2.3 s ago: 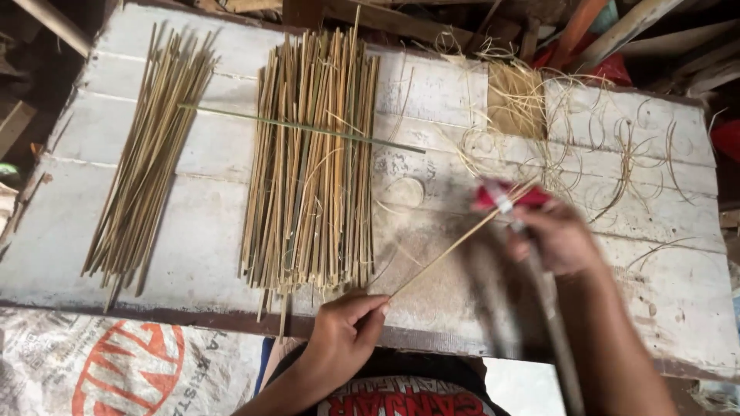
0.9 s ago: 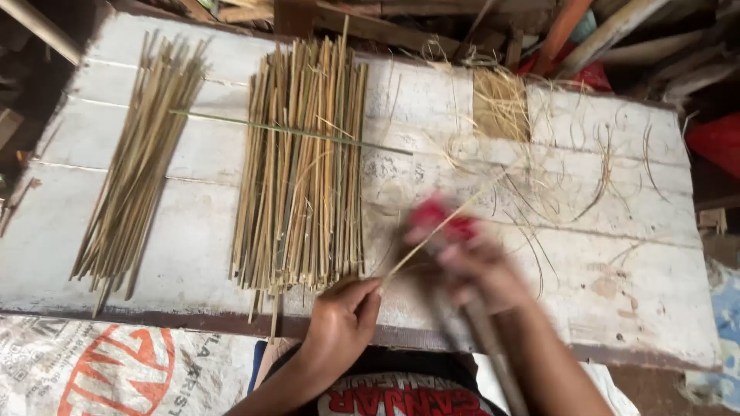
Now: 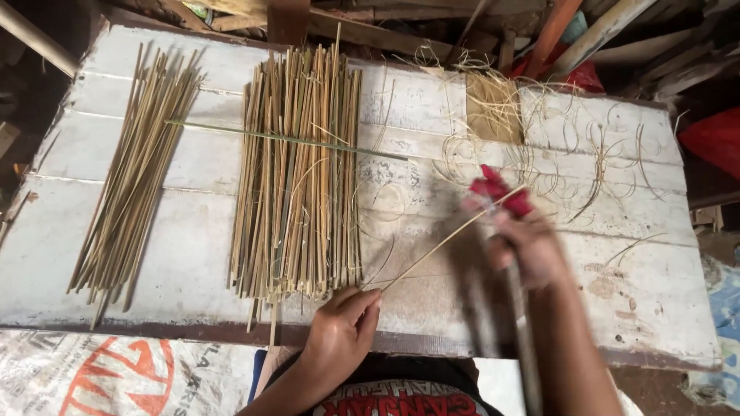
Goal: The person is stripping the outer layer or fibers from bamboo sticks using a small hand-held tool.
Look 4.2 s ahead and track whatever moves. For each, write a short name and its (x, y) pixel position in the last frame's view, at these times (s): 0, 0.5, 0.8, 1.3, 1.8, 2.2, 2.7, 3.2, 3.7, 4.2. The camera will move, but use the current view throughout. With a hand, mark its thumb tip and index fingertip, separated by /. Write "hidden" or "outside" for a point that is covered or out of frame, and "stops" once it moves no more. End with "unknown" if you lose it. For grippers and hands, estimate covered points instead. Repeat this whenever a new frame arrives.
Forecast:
long-handled knife: (517, 295) (513, 294) (481, 302) (508, 293) (473, 321) (483, 307) (528, 298) (508, 311) (497, 304) (480, 327)
red cloth: (499, 193) (496, 213) (454, 223) (494, 211) (439, 236) (458, 228) (522, 207) (504, 236) (489, 227) (455, 239)
thin tan bamboo stick: (439, 246) (424, 262) (369, 289) (365, 293) (373, 306) (383, 305) (391, 306) (341, 194) (388, 258) (415, 268)
left hand: (372, 300)/(380, 292) (374, 297)/(382, 280) (373, 291)/(377, 284) (368, 298)/(371, 297) (378, 305)/(383, 310) (387, 306)/(386, 318) (395, 310)/(391, 326) (345, 215)/(369, 219) (381, 270)/(379, 239) (390, 283)/(392, 284)
right hand: (481, 223)/(475, 222) (484, 231)/(474, 214) (451, 245)/(438, 218) (483, 236)/(478, 215) (448, 267)/(438, 241) (460, 251)/(450, 238) (509, 225)/(510, 216) (507, 261)/(492, 240) (492, 252)/(485, 226) (458, 270)/(441, 243)

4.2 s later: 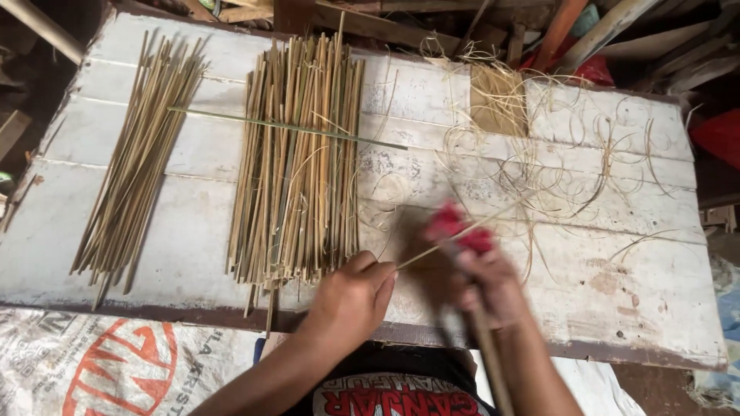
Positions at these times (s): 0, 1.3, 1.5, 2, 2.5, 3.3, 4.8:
long-handled knife: (480, 318) (510, 303) (509, 296) (495, 298) (504, 299) (445, 324) (474, 303)
red cloth: (457, 230) (479, 214) (493, 199) (472, 197) (472, 206) (407, 255) (440, 223)
thin tan bamboo stick: (416, 258) (422, 263) (420, 262) (402, 256) (417, 260) (417, 255) (399, 261)
left hand: (391, 271)/(393, 273) (383, 304)/(382, 315) (380, 303)/(382, 317) (370, 304)/(378, 277) (368, 312)/(379, 291) (378, 303)/(391, 305) (361, 288)/(366, 289)
right hand: (459, 260)/(443, 233) (482, 231)/(468, 204) (487, 234)/(490, 249) (470, 227)/(461, 198) (470, 231)/(458, 219) (413, 280)/(398, 266) (446, 245)/(431, 219)

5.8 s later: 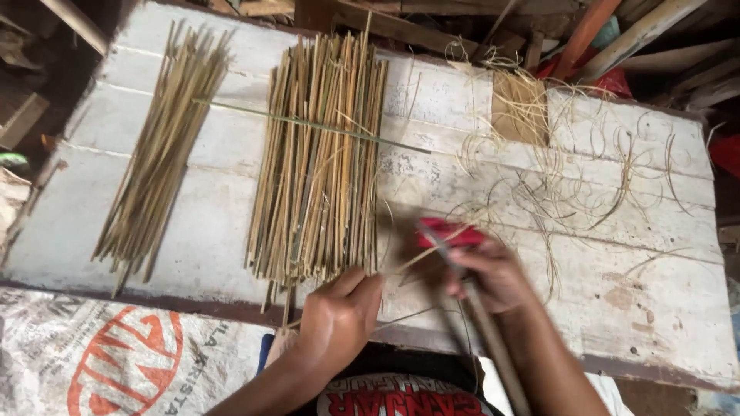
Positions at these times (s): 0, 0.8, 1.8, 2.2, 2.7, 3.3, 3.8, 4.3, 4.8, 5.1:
long-handled knife: (481, 317) (457, 326) (454, 321) (448, 319) (373, 194) (364, 192) (513, 281) (513, 298) (561, 295) (458, 339)
red cloth: (449, 235) (427, 244) (423, 237) (408, 224) (297, 63) (291, 83) (501, 206) (509, 206) (553, 205) (425, 260)
thin tan bamboo stick: (387, 275) (372, 285) (314, 315) (306, 310) (138, 178) (121, 165) (109, 155) stops
thin green bamboo stick: (312, 125) (312, 125) (312, 125) (312, 125) (312, 125) (345, 98) (383, 67) (440, 235) (471, 249) (440, 253)
left hand: (373, 277)/(381, 276) (384, 279)/(387, 261) (372, 278)/(375, 282) (367, 273)/(361, 268) (159, 202)/(167, 206) (185, 145)/(162, 121) (268, 135)/(281, 128) (388, 274)/(394, 262) (378, 304)/(383, 299) (402, 279)/(411, 270)
right hand: (453, 255)/(438, 235) (440, 260)/(438, 263) (432, 264)/(420, 229) (410, 248)/(396, 210) (292, 82)/(289, 74) (291, 108)/(284, 94) (501, 229)/(487, 205) (493, 238)/(485, 199) (542, 226)/(527, 188) (431, 284)/(420, 272)

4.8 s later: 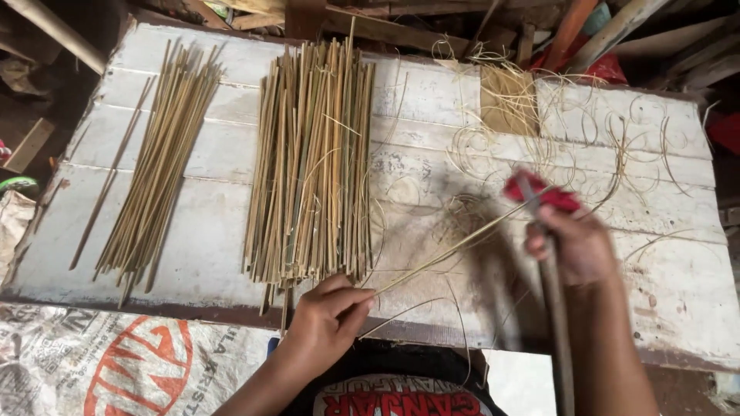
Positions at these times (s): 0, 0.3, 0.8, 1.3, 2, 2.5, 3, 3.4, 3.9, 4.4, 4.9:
long-handled knife: (553, 283) (454, 332) (590, 270) (466, 322) (522, 301) (492, 311) (465, 331) (481, 318) (487, 312) (460, 328) (454, 318)
red cloth: (540, 194) (419, 256) (605, 156) (421, 244) (480, 208) (451, 235) (417, 258) (440, 223) (456, 212) (418, 241) (423, 232)
thin green bamboo stick: (465, 243) (435, 248) (475, 241) (453, 227) (452, 235) (444, 246) (442, 242) (438, 235) (440, 231) (443, 226) (422, 236)
left hand: (373, 301)/(378, 295) (395, 275)/(404, 266) (379, 298)/(388, 287) (382, 292)/(391, 283) (383, 305)/(386, 309) (381, 306)/(391, 299) (386, 305)/(399, 302) (378, 304)/(391, 309) (380, 303)/(389, 299) (378, 294)/(386, 296) (370, 290)/(378, 282)
right hand: (530, 215)/(515, 179) (425, 279)/(414, 268) (602, 173)/(589, 146) (427, 264)/(410, 246) (482, 228)/(471, 206) (457, 241)/(444, 234) (426, 275)/(411, 261) (455, 271)/(455, 196) (475, 246)/(466, 225) (436, 262)/(425, 227) (424, 243)/(417, 235)

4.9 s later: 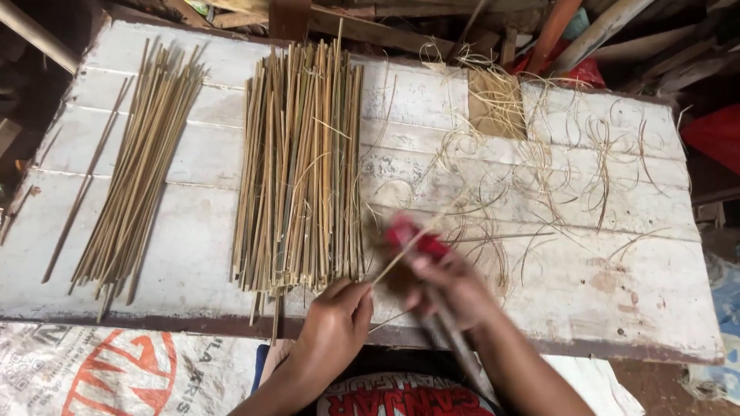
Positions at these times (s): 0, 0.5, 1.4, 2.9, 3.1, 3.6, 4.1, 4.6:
long-handled knife: (449, 326) (445, 327) (473, 307) (448, 338) (479, 315) (521, 301) (512, 310) (500, 300)
red cloth: (416, 239) (401, 252) (441, 211) (410, 261) (455, 236) (517, 207) (507, 233) (496, 220)
thin green bamboo stick: (414, 243) (412, 246) (420, 235) (370, 311) (380, 311) (392, 231) (319, 168) (392, 249)
left hand: (364, 300)/(371, 292) (360, 303)/(369, 295) (354, 296)/(360, 293) (376, 305)/(385, 306) (383, 308)/(379, 325) (380, 267)/(391, 278) (341, 206)/(353, 199) (292, 283)/(313, 275)
right hand: (417, 251)/(410, 243) (407, 278)/(387, 248) (447, 232)/(435, 234) (426, 277)/(419, 268) (448, 258)/(436, 233) (517, 239)/(498, 203) (516, 253)/(492, 231) (490, 244)/(480, 236)

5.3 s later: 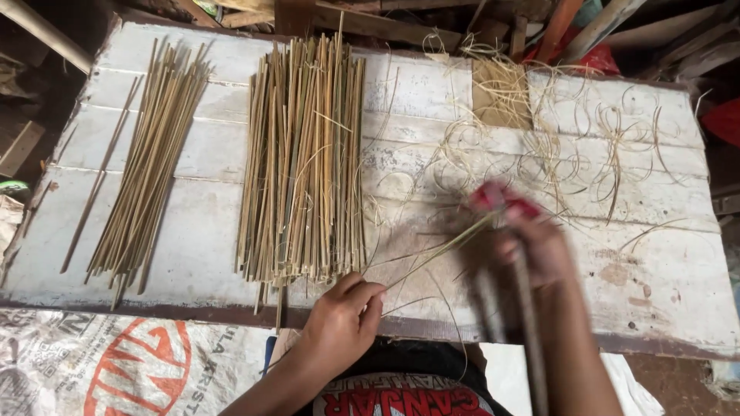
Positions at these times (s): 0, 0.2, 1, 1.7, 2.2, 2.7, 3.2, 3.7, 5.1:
long-handled knife: (525, 295) (480, 317) (550, 282) (471, 322) (507, 300) (531, 273) (522, 273) (504, 293) (527, 284)
red cloth: (503, 202) (444, 224) (541, 187) (428, 246) (471, 213) (510, 178) (498, 179) (477, 195) (511, 193)
thin green bamboo stick: (422, 265) (391, 274) (406, 272) (407, 271) (406, 276) (410, 271) (408, 268) (402, 258) (367, 284)
left hand: (380, 295)/(385, 288) (380, 282)/(384, 284) (369, 293)/(377, 292) (380, 299)/(386, 301) (380, 303)/(384, 305) (375, 312)/(387, 291) (379, 307)/(393, 295) (374, 293)/(382, 295) (359, 289)/(365, 294)
right hand: (501, 222)/(491, 191) (457, 252)/(448, 225) (525, 210)/(519, 193) (435, 257)/(418, 237) (473, 228)/(455, 204) (493, 207)/(485, 174) (496, 203)/(465, 191) (479, 227)/(469, 194) (502, 224)/(481, 184)

